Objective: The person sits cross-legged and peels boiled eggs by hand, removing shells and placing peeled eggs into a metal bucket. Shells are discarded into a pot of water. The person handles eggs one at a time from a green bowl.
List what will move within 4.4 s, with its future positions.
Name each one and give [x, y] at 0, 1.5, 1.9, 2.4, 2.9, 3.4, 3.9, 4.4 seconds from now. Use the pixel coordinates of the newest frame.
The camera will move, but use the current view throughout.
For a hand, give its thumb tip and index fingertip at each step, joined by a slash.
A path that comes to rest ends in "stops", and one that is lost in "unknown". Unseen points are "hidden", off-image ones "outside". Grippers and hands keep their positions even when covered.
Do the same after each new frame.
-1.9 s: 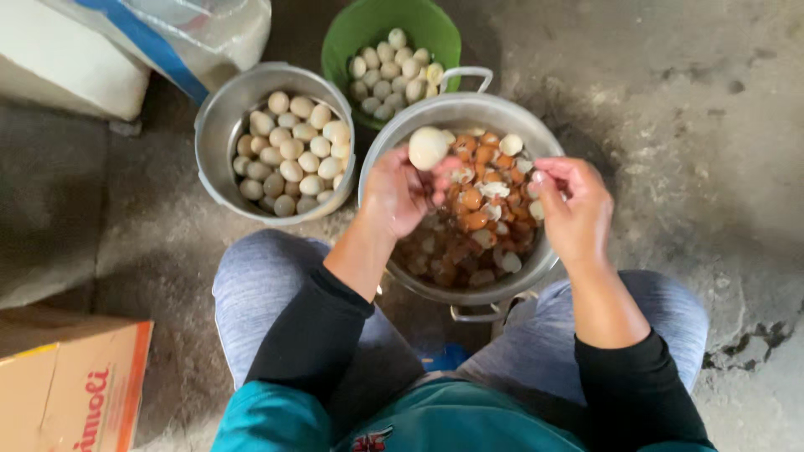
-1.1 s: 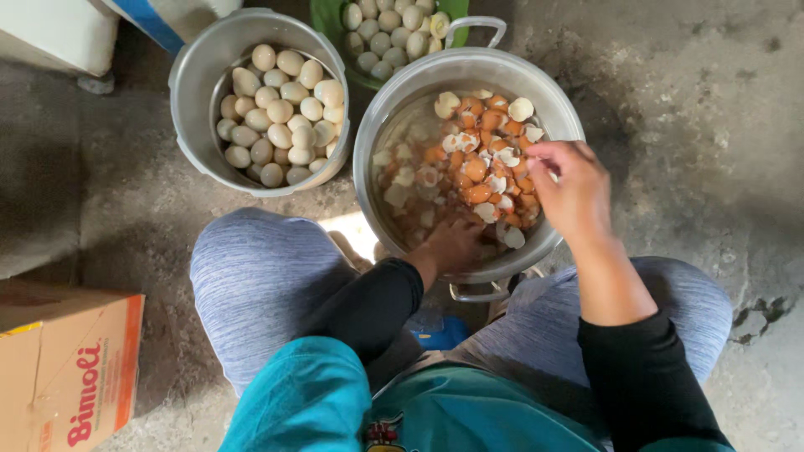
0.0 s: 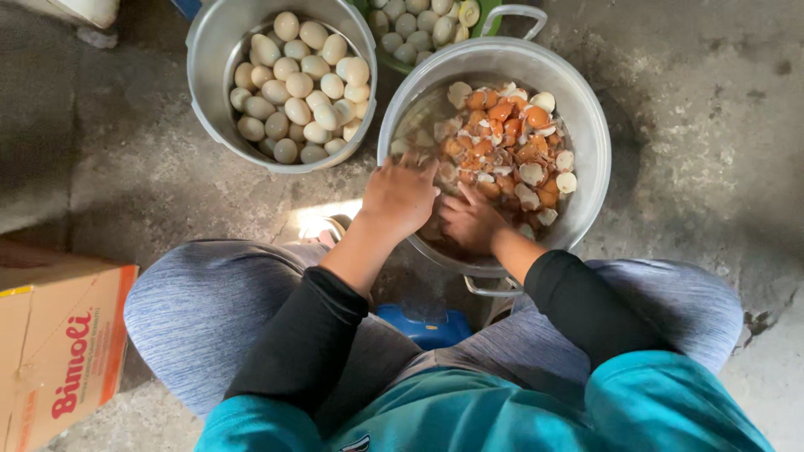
boiled egg: hidden hidden [463, 231] [478, 206] [480, 207] [508, 198] [541, 194] [546, 190]
left hand: [434, 195]/[432, 161] [458, 185]/[451, 151] [468, 204]/[465, 159] [456, 211]/[451, 166] [470, 212]/[463, 168] [496, 209]/[511, 170] [529, 211]/[554, 166] [533, 207]/[555, 164]
right hand: [454, 234]/[450, 226] [459, 200]/[469, 175] [457, 239]/[458, 216] [466, 216]/[488, 199] [463, 214]/[469, 214] [506, 225]/[525, 175] [544, 220]/[573, 202] [551, 217]/[579, 194]

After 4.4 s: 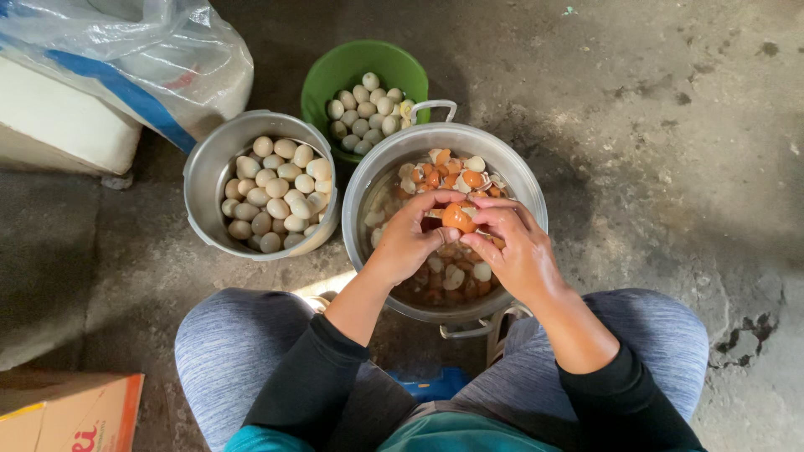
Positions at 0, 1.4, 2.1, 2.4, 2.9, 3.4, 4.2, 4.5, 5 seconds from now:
boiled egg: [459, 218] [468, 211] [469, 217] [470, 218] [465, 215] [458, 214] [457, 217] [447, 208] [280, 188]
left hand: [455, 234]/[462, 199] [464, 218]/[464, 195] [463, 217]/[469, 196] [459, 213]/[467, 197] [477, 239]/[466, 195] [472, 240]/[467, 196] [468, 237]/[460, 199] [446, 204]/[448, 187] [280, 202]/[313, 187]
right hand: [467, 238]/[479, 215] [479, 234]/[480, 190] [482, 232]/[479, 195] [492, 227]/[481, 197] [499, 213]/[492, 212] [482, 226]/[490, 193] [484, 228]/[485, 195] [499, 231]/[493, 194] [475, 237]/[457, 217]

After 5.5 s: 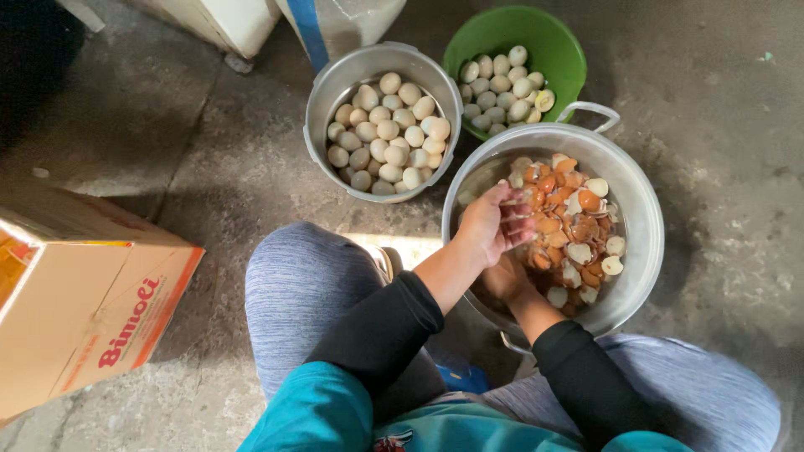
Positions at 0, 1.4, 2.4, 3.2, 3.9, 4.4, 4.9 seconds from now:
boiled egg: hidden [585, 230] [597, 235] [598, 232] [594, 240] [598, 239] [604, 243]
left hand: [501, 184]/[520, 197] [580, 256]/[588, 211] [590, 260]/[602, 216] [596, 254]/[602, 214] [597, 255]/[602, 223] stops
right hand: [473, 258]/[469, 236] [606, 238]/[605, 218] [608, 259]/[625, 255] [613, 258]/[632, 247] [617, 252]/[623, 232] [619, 256]/[630, 232] [639, 241]/[653, 228]

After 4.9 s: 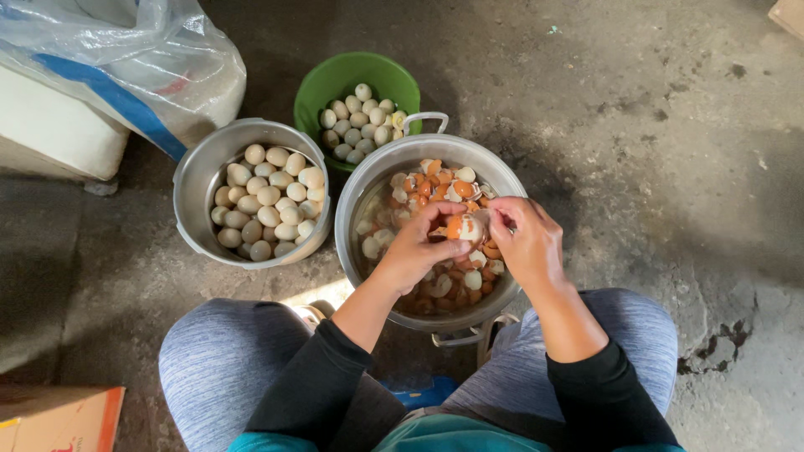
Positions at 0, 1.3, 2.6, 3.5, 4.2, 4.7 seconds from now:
boiled egg: [466, 227] [455, 216] [458, 219] [457, 225] [447, 214] [439, 219]
left hand: [464, 245]/[463, 213] [457, 227]/[453, 200] [449, 221]/[455, 199] [470, 250]/[467, 206] [452, 226]/[454, 200] [443, 229]/[445, 200]
right hand: [493, 215]/[497, 201] [467, 229]/[461, 214] [486, 214]/[479, 201] [477, 234]/[475, 206] [502, 226]/[499, 200] [483, 236]/[479, 201]

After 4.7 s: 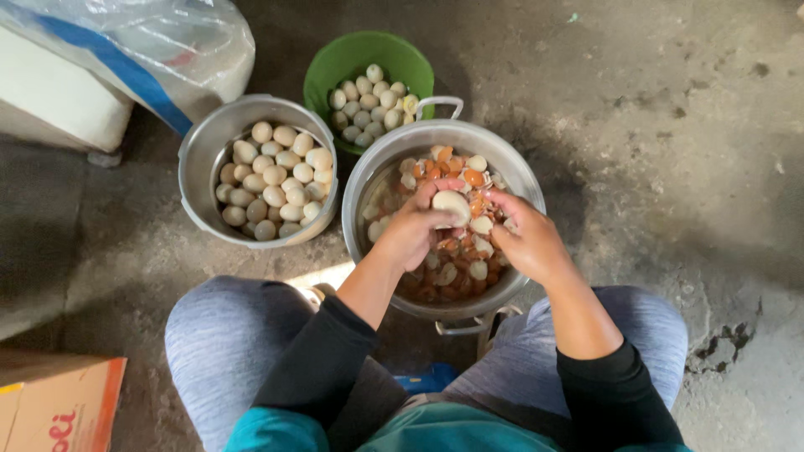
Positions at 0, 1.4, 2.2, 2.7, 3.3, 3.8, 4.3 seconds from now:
boiled egg: [450, 208] [357, 178] [274, 189] stops
boiled egg: hidden hidden hidden hidden hidden [432, 282] [437, 264]
left hand: [453, 219]/[456, 189] [344, 169]/[364, 175] [287, 177]/[299, 177] [300, 175]/[312, 171] [308, 176]/[316, 172] [412, 209]/[413, 203] [430, 218]/[431, 207]
right hand: [494, 227]/[492, 191] [421, 216]/[448, 194] [461, 252]/[446, 245] [464, 261]/[459, 260] [432, 279]/[440, 265] [425, 287]/[432, 273] [425, 273]/[430, 260]

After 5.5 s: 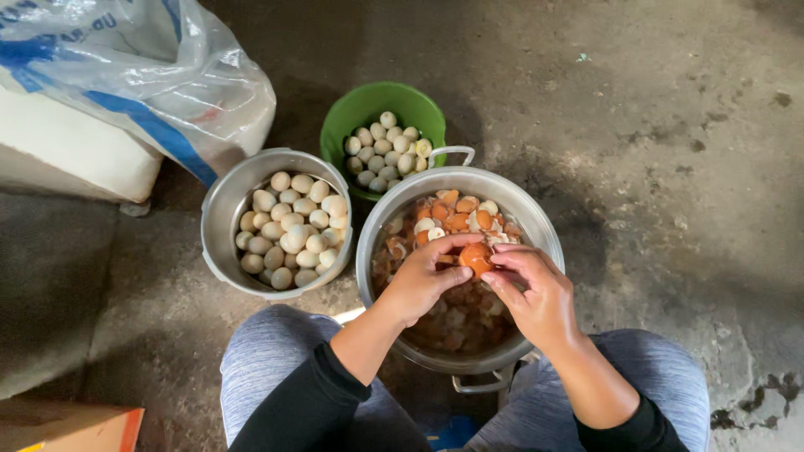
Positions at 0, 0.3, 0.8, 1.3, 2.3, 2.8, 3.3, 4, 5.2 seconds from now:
boiled egg: [476, 259] [484, 256] [485, 267] [485, 259] [477, 250] [487, 257] [473, 258] [460, 253] [451, 296]
left hand: [470, 274]/[480, 240] [478, 270]/[486, 238] [492, 287]/[491, 239] [492, 285]/[490, 238] [485, 272]/[478, 231] [474, 252]/[491, 235] [453, 232]/[484, 244] [446, 237]/[466, 242] [420, 287]/[418, 283]
right hand: [490, 277]/[498, 257] [491, 278]/[505, 247] [498, 271]/[498, 252] [524, 250]/[519, 241] [504, 269]/[497, 250] [497, 274]/[500, 238] [516, 269]/[507, 246] [526, 265]/[522, 231] [501, 267]/[500, 256]

